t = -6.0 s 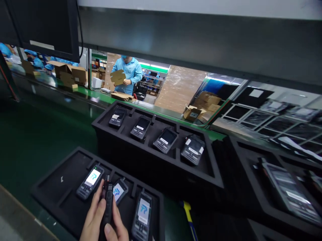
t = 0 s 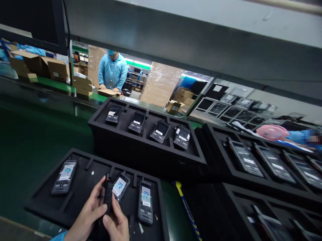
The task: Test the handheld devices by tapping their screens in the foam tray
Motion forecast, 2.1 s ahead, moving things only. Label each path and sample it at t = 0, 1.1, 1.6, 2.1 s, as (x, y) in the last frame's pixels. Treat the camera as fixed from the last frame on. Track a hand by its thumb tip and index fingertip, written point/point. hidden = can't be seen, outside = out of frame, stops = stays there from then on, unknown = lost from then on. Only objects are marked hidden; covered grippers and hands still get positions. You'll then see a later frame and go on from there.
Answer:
black handheld device: (107, 201) (87, 188) stops
black handheld device: (119, 188) (119, 199) (114, 199) (109, 199)
left hand: (104, 200)/(103, 177) (121, 187)/(120, 177) unknown
right hand: (106, 217)/(110, 194) (118, 221)/(118, 210) unknown

